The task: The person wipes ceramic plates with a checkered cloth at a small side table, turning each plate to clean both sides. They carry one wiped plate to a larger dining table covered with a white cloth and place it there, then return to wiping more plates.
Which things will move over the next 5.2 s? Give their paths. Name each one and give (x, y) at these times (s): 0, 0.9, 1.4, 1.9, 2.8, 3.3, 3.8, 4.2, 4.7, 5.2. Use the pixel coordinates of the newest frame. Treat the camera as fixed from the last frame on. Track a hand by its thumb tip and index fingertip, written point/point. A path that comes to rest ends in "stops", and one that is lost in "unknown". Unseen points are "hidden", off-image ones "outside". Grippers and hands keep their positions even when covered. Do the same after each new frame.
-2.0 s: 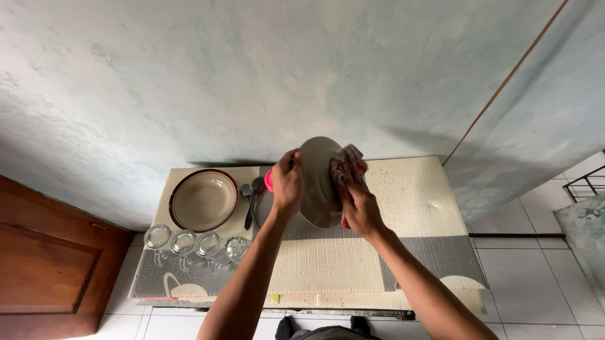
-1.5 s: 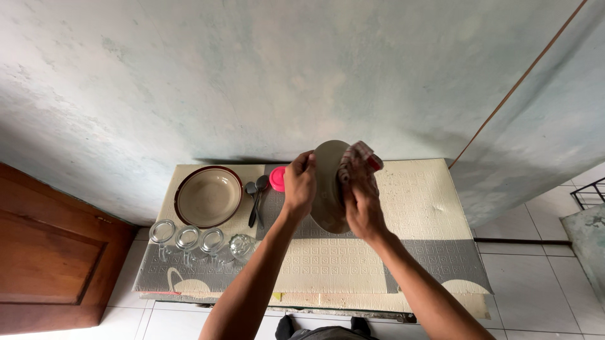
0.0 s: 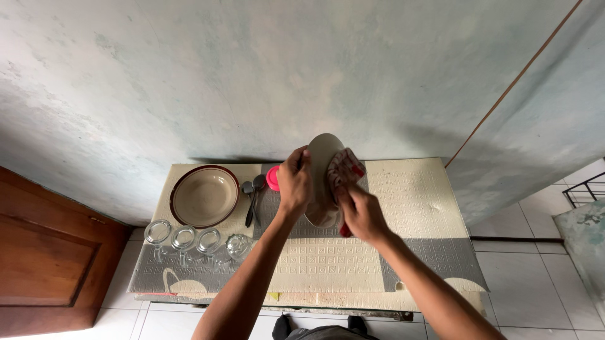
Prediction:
beige ceramic plate with brown rim: (325, 180) (325, 178) (331, 166) (343, 166) (358, 225) (339, 182) (348, 191) (351, 194) (350, 192) (350, 199)
red checkered cloth: (345, 172) (338, 171) (358, 172) (358, 210) (357, 173) (376, 165) (338, 186) (331, 191) (331, 191) (353, 174)
left hand: (307, 149)/(309, 146) (297, 145)/(308, 146) (312, 139)/(313, 136) (350, 202)/(363, 195) (328, 180)/(334, 182) (295, 160)/(304, 159) (305, 164)/(319, 169) (307, 167)/(317, 168) (312, 163)/(318, 172) (328, 166)/(327, 171)
right hand: (339, 190)/(334, 179) (337, 195)/(327, 187) (354, 183)/(351, 169) (367, 167)/(357, 173) (368, 171)/(359, 174) (366, 189)/(360, 176) (342, 210)/(333, 185) (330, 211)/(324, 190) (322, 215)/(322, 186) (342, 199)/(348, 168)

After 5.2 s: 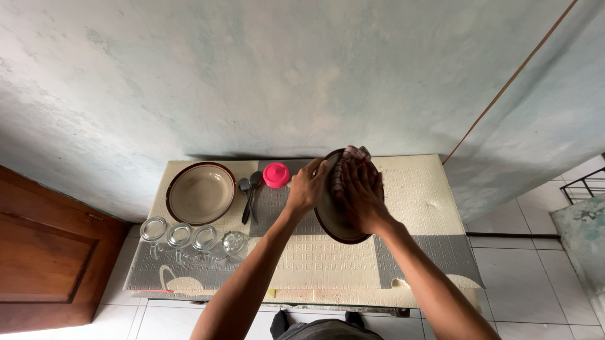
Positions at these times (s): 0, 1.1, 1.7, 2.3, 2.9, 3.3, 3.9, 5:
beige ceramic plate with brown rim: (347, 195) (344, 185) (350, 198) (351, 162) (345, 166) (346, 171) (366, 188) (378, 195)
red checkered cloth: (351, 170) (330, 194) (380, 171) (384, 189) (389, 175) (390, 185) (401, 205) (341, 181)
left hand: (325, 163)/(325, 168) (312, 156)/(318, 163) (322, 161)/(322, 174) (307, 169)/(314, 170) (301, 149)/(302, 148) (304, 158)/(306, 160) (331, 197)/(338, 203) (260, 181)/(262, 180)
right hand: (340, 195)/(346, 165) (319, 222)/(323, 182) (373, 198)/(379, 170) (370, 189)/(372, 185) (377, 173)/(381, 174) (378, 180)/(382, 184) (391, 203)/(393, 206) (342, 177)/(345, 183)

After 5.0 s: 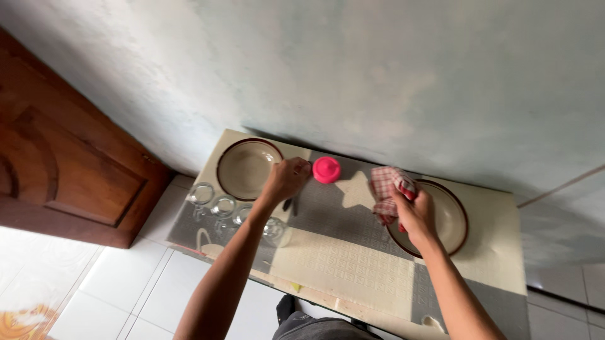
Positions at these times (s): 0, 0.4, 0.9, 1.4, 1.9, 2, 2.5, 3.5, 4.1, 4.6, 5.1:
beige ceramic plate with chipped brown rim: (250, 169) (250, 169) (255, 171) (262, 146) (351, 184) (370, 202) (385, 214) (388, 217) (384, 213) (394, 217) (389, 209)
red checkered cloth: (389, 191) (307, 185) (301, 194) (322, 174) (391, 194) (414, 184) (381, 192) (373, 178) (383, 182) (391, 177) (368, 195)
left hand: (306, 167)/(307, 167) (240, 168)/(234, 161) (248, 167)/(246, 171) (248, 132)/(265, 136) (325, 149)/(330, 147) (348, 161)/(353, 157) (362, 162)/(358, 176) (364, 167)/(367, 173) (362, 158)/(365, 166) (375, 163)/(376, 168) (365, 155)/(368, 161)
right hand: (392, 187)/(393, 193) (308, 173)/(312, 181) (300, 184)/(312, 189) (326, 164)/(328, 175) (401, 192)/(403, 190) (417, 189)/(425, 183) (369, 204)/(378, 175) (370, 195)/(367, 182) (370, 202)/(373, 172) (382, 192)/(387, 168) (366, 205)/(363, 184)

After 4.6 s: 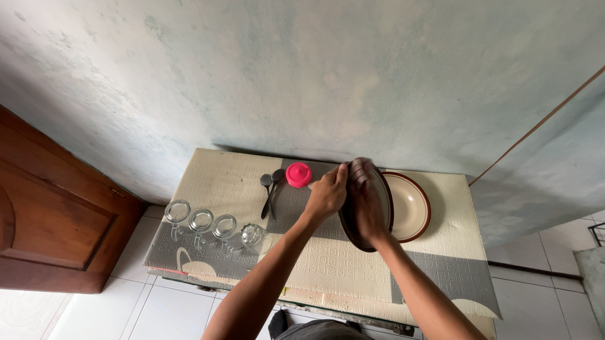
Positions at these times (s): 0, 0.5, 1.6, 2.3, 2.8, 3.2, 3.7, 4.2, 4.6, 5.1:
beige ceramic plate with chipped brown rim: (365, 206) (358, 199) (358, 206) (353, 190) (359, 192) (360, 195) (349, 182) (344, 173) (341, 174) (340, 171)
red checkered cloth: (360, 175) (342, 196) (361, 161) (341, 169) (341, 163) (345, 161) (333, 196) (334, 193) (336, 191) (361, 185)
left hand: (343, 164)/(345, 169) (333, 157)/(338, 164) (337, 165)/(337, 177) (324, 152)/(330, 165) (325, 154)/(339, 160) (329, 154)/(341, 161) (320, 156)/(320, 151) (310, 148)/(309, 145) (306, 148)/(307, 148) (305, 149)/(311, 153)
right hand: (354, 190)/(355, 167) (341, 205)/(336, 186) (343, 176)/(355, 153) (330, 185)/(325, 179) (332, 182)/(333, 154) (333, 177)/(339, 146) (326, 209)/(324, 178) (333, 214)/(329, 189) (340, 211)/(332, 191) (357, 200)/(351, 179)

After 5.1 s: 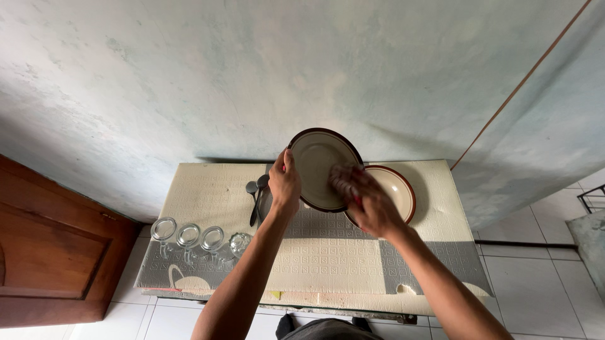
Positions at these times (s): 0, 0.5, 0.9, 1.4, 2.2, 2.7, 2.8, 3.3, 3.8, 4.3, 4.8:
beige ceramic plate with chipped brown rim: (325, 170) (328, 169) (337, 174) (347, 187) (350, 193) (353, 194) (349, 193) (335, 176) (348, 182) (352, 190) (351, 191)
red checkered cloth: (346, 182) (360, 170) (363, 168) (373, 157) (363, 154) (345, 157) (347, 156) (324, 197) (333, 181) (342, 173) (339, 174)
left hand: (288, 153)/(295, 155) (292, 150)/(301, 155) (303, 149)/(305, 147) (318, 157)/(319, 158) (336, 157)/(335, 153) (334, 150)/(333, 162) (330, 150)/(331, 157) (301, 139)/(302, 147) (314, 144)/(321, 160) (320, 152)/(324, 164) (318, 152)/(321, 167)
right hand: (344, 197)/(336, 178) (354, 187)/(349, 168) (358, 186)/(354, 165) (366, 180)/(364, 152) (351, 178)/(350, 151) (339, 182)/(341, 151) (341, 178)/(339, 149) (324, 220)/(315, 195) (322, 201)/(320, 170) (323, 204)/(326, 164) (326, 203)/(325, 171)

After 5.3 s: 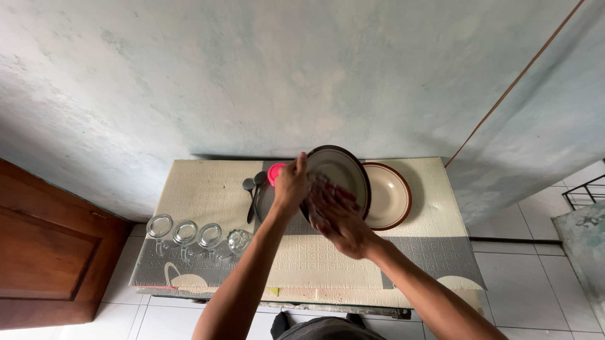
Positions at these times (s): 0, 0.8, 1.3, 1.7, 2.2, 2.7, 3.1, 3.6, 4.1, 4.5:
beige ceramic plate with chipped brown rim: (336, 188) (328, 198) (331, 168) (333, 160) (328, 184) (329, 176) (333, 151) (326, 161) (326, 159) (332, 153)
red checkered cloth: (326, 195) (363, 183) (375, 167) (374, 167) (367, 170) (369, 172) (370, 177) (355, 192) stops
left hand: (303, 155)/(308, 174) (308, 162)/(304, 169) (300, 136)/(299, 151) (296, 140)/(297, 141) (301, 152)/(300, 153) (296, 148)/(300, 153) (302, 152)/(292, 166) (291, 142)/(288, 142) (290, 147)/(288, 149) (297, 152)/(300, 158)
right hand: (320, 224)/(313, 194) (350, 184)/(350, 176) (360, 160)/(363, 168) (362, 159)/(364, 167) (354, 166)/(358, 175) (357, 165)/(362, 173) (356, 169)/(361, 171) (347, 179)/(348, 179) stops

